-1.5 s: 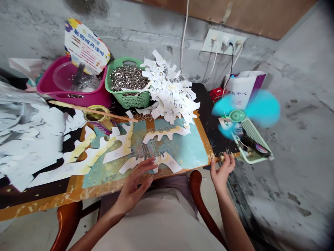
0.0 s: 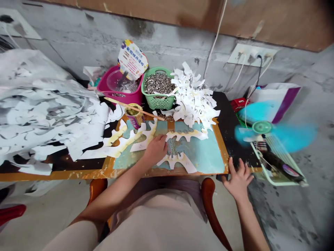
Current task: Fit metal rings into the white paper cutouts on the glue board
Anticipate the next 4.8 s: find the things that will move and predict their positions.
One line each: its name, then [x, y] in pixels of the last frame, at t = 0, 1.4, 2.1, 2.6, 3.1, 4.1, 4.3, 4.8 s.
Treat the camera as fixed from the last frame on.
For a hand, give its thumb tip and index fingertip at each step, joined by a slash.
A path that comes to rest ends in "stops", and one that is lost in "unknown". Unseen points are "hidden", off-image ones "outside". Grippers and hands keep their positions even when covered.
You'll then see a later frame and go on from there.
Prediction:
white notched paper cutout with metal rings: [186, 135] [168, 148] [141, 145] [156, 149] [153, 168] [154, 171] stops
left hand: [165, 142]/[167, 138] [158, 152]/[157, 154] [143, 151]/[139, 144] [157, 155]/[155, 147] [153, 169]/[150, 162] [154, 167]/[155, 170] stops
right hand: [224, 173]/[231, 158] [224, 151]/[223, 147] [149, 146]/[148, 142] [167, 148]/[165, 149] [160, 163]/[157, 166] [164, 168]/[158, 163] [160, 166]/[155, 167] [162, 171]/[159, 171]

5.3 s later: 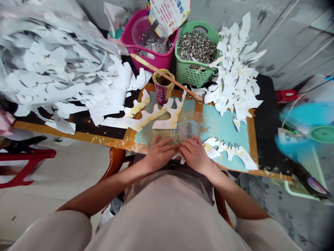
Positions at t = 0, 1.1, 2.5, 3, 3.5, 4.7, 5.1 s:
white notched paper cutout with metal rings: [178, 156] [181, 157] [176, 157] [175, 159] [181, 156] [186, 175] [185, 156]
left hand: [175, 152]/[177, 154] [175, 153]/[180, 154] [176, 151]/[181, 151] [171, 156]/[174, 156] [170, 165]/[178, 160] [181, 165]/[171, 174] [168, 161]/[175, 160]
right hand: [182, 150]/[179, 153] [188, 157]/[182, 155] [185, 159]/[182, 150] [182, 161]/[179, 158] [186, 154]/[183, 151] [196, 174]/[199, 176] [191, 155]/[192, 161]

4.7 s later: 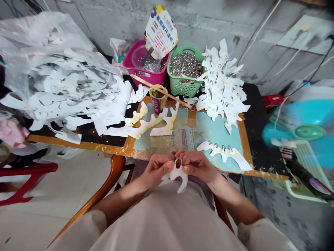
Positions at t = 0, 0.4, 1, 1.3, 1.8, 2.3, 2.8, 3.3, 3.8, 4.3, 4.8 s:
white notched paper cutout with metal rings: [178, 173] [177, 156] [176, 157] [177, 163] [177, 157] [176, 154] [176, 151] [177, 153] [170, 157] [175, 158] [177, 158]
left hand: [172, 164]/[166, 174] [160, 160]/[169, 162] unknown
right hand: [184, 169]/[190, 174] [182, 156]/[184, 162] [181, 148]/[183, 159] [181, 149]/[182, 161] [184, 153]/[185, 146] [182, 150]/[182, 150] [181, 150]/[177, 148] [186, 151]/[185, 154] [178, 151]/[175, 154] stops

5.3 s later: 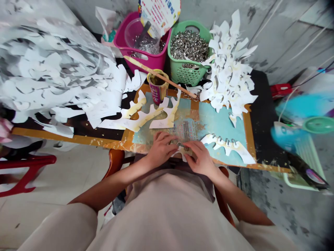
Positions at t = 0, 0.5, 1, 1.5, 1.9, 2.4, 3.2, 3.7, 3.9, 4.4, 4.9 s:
left hand: [178, 148]/[177, 149] [177, 149]/[178, 150] [174, 151]/[179, 150] [176, 145]/[176, 148] [170, 149]/[182, 144] [169, 149]/[176, 150] [167, 154]/[175, 151] [170, 162]/[177, 155] [169, 162]/[177, 154] [163, 160]/[160, 147] [183, 147]/[180, 148]
right hand: [186, 153]/[181, 147] [186, 151]/[180, 150] [186, 156]/[180, 145] [185, 155]/[180, 147] [182, 159]/[176, 151] [183, 158]/[177, 150] [181, 154]/[177, 145] [184, 152]/[180, 150] [182, 144]/[180, 136] [179, 145]/[182, 142] [190, 145]/[186, 145]

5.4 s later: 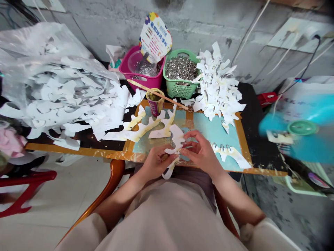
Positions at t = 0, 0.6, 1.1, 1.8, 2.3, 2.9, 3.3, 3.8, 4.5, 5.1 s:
white notched paper cutout with metal rings: [175, 147] [175, 149] [175, 146] [174, 150] [177, 153] [180, 155] [178, 159] [179, 158] [177, 150] [174, 147]
left hand: [179, 156]/[177, 157] [180, 155]/[172, 157] [178, 149]/[170, 158] [165, 147]/[168, 154] [178, 147]/[176, 149] [180, 150]/[178, 152] [181, 153]/[177, 155] [179, 152]/[176, 158] [181, 155]/[175, 152] [179, 155]/[172, 152]
right hand: [182, 149]/[184, 141] [181, 150]/[186, 130] [182, 150]/[185, 154] [179, 151]/[184, 159] [183, 154]/[189, 159] [188, 155]/[190, 159] [186, 158]/[191, 164] [186, 155]/[190, 163] [186, 152]/[187, 148] [185, 153]/[183, 154]

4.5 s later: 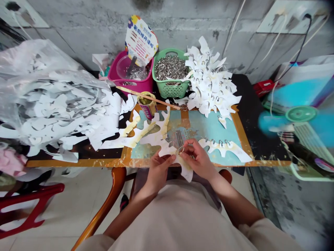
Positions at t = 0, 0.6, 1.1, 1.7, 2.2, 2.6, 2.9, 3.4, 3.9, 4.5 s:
white notched paper cutout with metal rings: [172, 152] [170, 149] [168, 153] [177, 158] stops
left hand: [177, 157]/[172, 154] [175, 157]/[169, 154] [167, 162]/[154, 152] [177, 155]/[179, 156] [176, 156]/[178, 158] [176, 156]/[180, 156] [175, 157]/[180, 157] [175, 152]/[178, 151] [173, 158]/[176, 157] [174, 155]/[183, 154]
right hand: [182, 154]/[183, 149] [181, 154]/[180, 155] [178, 151]/[177, 155] [183, 158]/[180, 160] [181, 155]/[180, 157] [185, 159]/[182, 160] [188, 161]/[180, 152] [186, 161]/[180, 151] [185, 163]/[179, 159] [185, 165]/[177, 159]

